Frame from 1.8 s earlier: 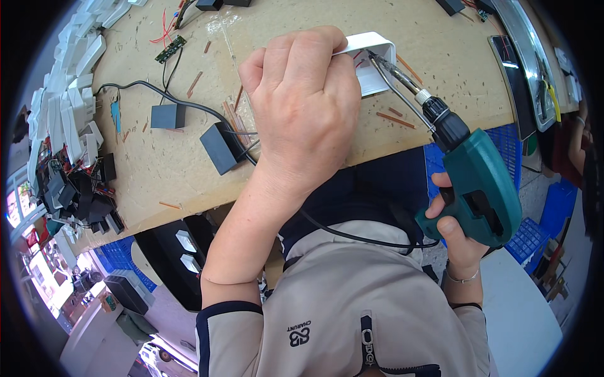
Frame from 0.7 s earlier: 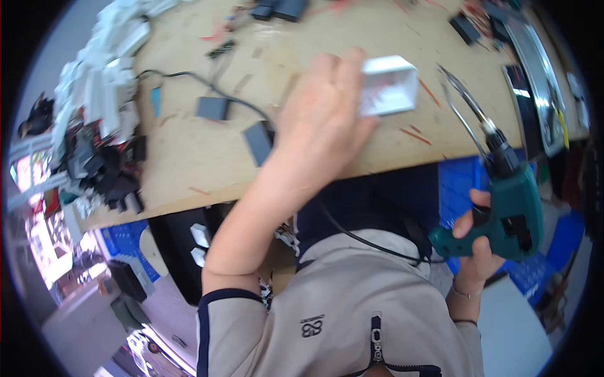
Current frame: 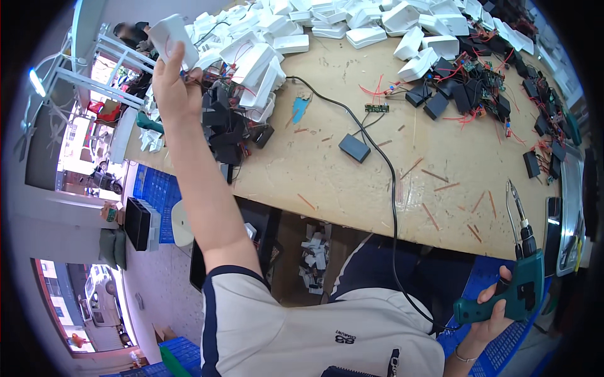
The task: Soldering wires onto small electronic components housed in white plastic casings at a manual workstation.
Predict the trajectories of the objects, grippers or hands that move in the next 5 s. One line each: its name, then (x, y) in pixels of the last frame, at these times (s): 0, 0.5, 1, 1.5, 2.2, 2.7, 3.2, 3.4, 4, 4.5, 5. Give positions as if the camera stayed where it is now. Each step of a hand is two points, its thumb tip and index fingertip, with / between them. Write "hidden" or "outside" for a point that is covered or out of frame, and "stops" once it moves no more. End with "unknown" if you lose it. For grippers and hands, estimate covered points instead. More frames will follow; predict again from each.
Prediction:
green soldering gun: (522, 281) (535, 272) (535, 273) (539, 257) (545, 224) (548, 217) (541, 200) (540, 182) (537, 189) (540, 180) (559, 211)
white plastic casing: (174, 41) (138, 121) (236, 253) hidden hidden hidden hidden hidden hidden hidden hidden
white plastic casing: (329, 29) (329, 29) (329, 29) (329, 29) (317, 43) (363, 63) (382, 70) stops
white plastic casing: (291, 43) (291, 43) (291, 43) (291, 43) (291, 43) (291, 43) (291, 43) (291, 43) (291, 43) (336, 98) (343, 114)
left hand: (172, 46)/(177, 43) (131, 130)/(141, 120) (230, 250)/(214, 242) (356, 47)/(340, 33) (306, 28)/(291, 23) (357, 14)/(348, 10) (240, 23)/(214, 40) (271, 32)/(252, 36) (310, 32)/(298, 40) (353, 41)/(344, 50) (391, 53)/(373, 51)
right hand: (503, 300)/(517, 270) (514, 291)/(520, 260) (514, 295)/(527, 261) (520, 279)/(533, 246) (531, 243)/(536, 218) (535, 240)/(535, 213) (531, 221)/(521, 202) (534, 202)/(519, 186) (532, 216)/(521, 188) (532, 210)/(524, 179) (547, 243)/(543, 204)

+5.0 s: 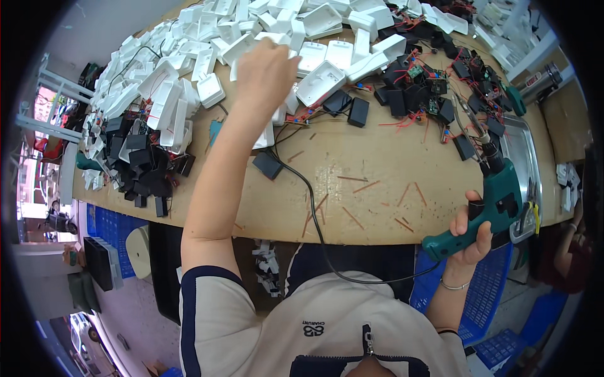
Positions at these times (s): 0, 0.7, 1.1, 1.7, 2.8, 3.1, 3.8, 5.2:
green soldering gun: (499, 191) (506, 224) (503, 227) (500, 230) (470, 215) (465, 210) (458, 287) (452, 269)
white plastic casing: (321, 83) (380, 113) (401, 191) (401, 189) (401, 189) (401, 189) (408, 188) (408, 192)
circuit board with black battery: (268, 165) (268, 165) (268, 165) hidden (326, 195) (324, 195) (325, 193) (337, 198)
left hand: (300, 60)/(282, 61) (370, 98)/(381, 91) (392, 165)/(399, 159) (314, 104)/(309, 103) (405, 220)/(412, 216) (397, 211)/(404, 207) (405, 192)/(403, 187) (416, 186)/(414, 186)
right hand: (488, 223)/(480, 186) (492, 252)/(491, 214) unknown

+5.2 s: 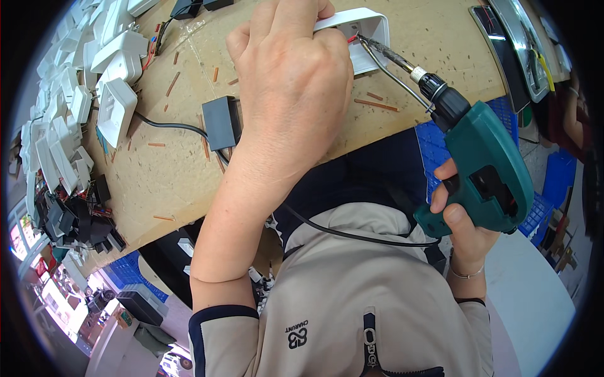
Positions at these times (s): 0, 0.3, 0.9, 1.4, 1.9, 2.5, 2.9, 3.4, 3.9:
green soldering gun: (483, 162) (482, 159) (481, 164) (487, 169) (489, 171) (515, 192) (515, 188) (510, 180) (508, 178)
white plastic casing: (347, 42) (347, 42) (346, 42) (346, 43) (346, 42) (343, 43) (330, 43) stops
left hand: (364, 31)/(358, 30) (364, 31)/(357, 31) (358, 38)/(351, 40) (360, 32)/(354, 33) (360, 32)/(353, 34) (351, 58)/(343, 44) (343, 89)/(352, 58) (360, 95)/(365, 79) (354, 90)/(357, 83)
right hand: (451, 205)/(462, 147) (450, 206)/(464, 147) (441, 211)/(456, 160) (451, 217)/(467, 152) (451, 218)/(468, 151) (479, 239)/(488, 167) (482, 233)/(491, 164) (476, 224)/(491, 157) (476, 222)/(489, 156)

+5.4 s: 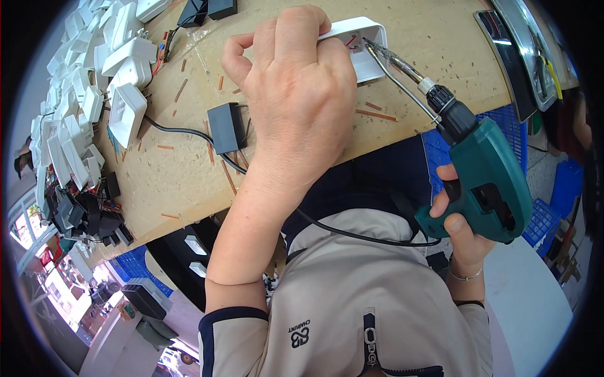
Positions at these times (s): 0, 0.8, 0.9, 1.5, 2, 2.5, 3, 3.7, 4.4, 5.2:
green soldering gun: (486, 174) (483, 167) (483, 166) (481, 174) (482, 175) (484, 177) (483, 177) (483, 178) (481, 171) (488, 188)
right hand: (451, 216)/(463, 156) (446, 210)/(456, 154) (445, 210)/(455, 156) (442, 211)/(456, 164) (441, 214)/(457, 160) (442, 218)/(459, 158) (437, 220)/(458, 157) (441, 219)/(459, 157) (437, 210)/(454, 154) (445, 228)/(458, 167)

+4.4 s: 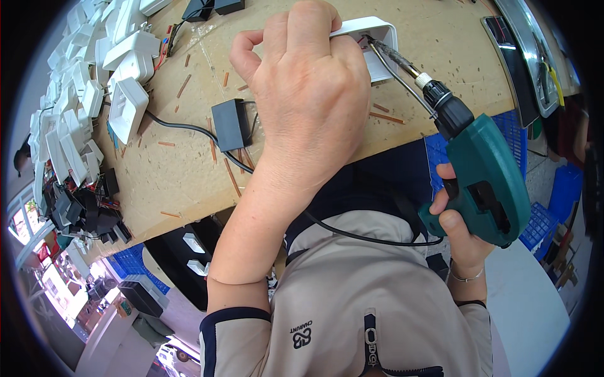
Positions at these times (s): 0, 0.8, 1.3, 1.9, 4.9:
green soldering gun: (485, 175) (492, 192) (510, 194) (514, 190) (503, 198)
left hand: (354, 55)/(352, 53) (354, 57)/(352, 53) (362, 24)/(359, 23) (367, 43)/(359, 34) (372, 35)/(369, 35)
right hand: (442, 212)/(459, 158) (449, 231)/(462, 171) (470, 232)/(479, 169) (474, 230)/(484, 165) (464, 237)/(470, 177)

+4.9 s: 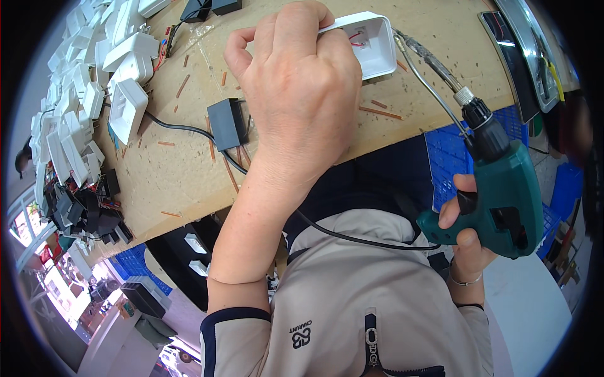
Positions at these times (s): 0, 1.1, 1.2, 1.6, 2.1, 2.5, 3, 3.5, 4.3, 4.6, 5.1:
green soldering gun: (505, 193) (540, 167) (539, 159) (542, 148) (541, 169) (536, 158) (538, 166) (538, 160) (539, 154) (535, 150) (512, 99)
white plastic casing: (353, 47) (61, 204) (92, 269) (193, 257) hidden hidden hidden hidden hidden hidden hidden
circuit board with black battery: (226, 123) (125, 185) (137, 254) hidden hidden hidden hidden hidden hidden hidden hidden
white plastic casing: (128, 110) (128, 110) (128, 110) (128, 110) (122, 117) (160, 93) (292, 73) stops
circuit board with black battery: (226, 5) (226, 5) (226, 5) (226, 5) (226, 5) (226, 5) (226, 5) (111, 1) (122, 68) stops
left hand: (367, 29)/(364, 29) (58, 234)/(53, 178) (98, 295)/(79, 246) (201, 260)/(184, 261) (117, 127)/(105, 115) (147, 104)/(133, 91) (178, 26)/(172, 7) (118, 31)/(132, 31) outside outside (99, 51)/(99, 36)
right hand: (466, 233)/(471, 173) (508, 199)/(506, 144) (509, 192)/(502, 133) (513, 186)/(514, 121) (507, 206)/(517, 136) (508, 192)/(517, 129) (511, 202)/(522, 139) (512, 191)/(521, 130) (514, 196)/(521, 125) (508, 194)/(518, 122) (502, 155)/(483, 82)

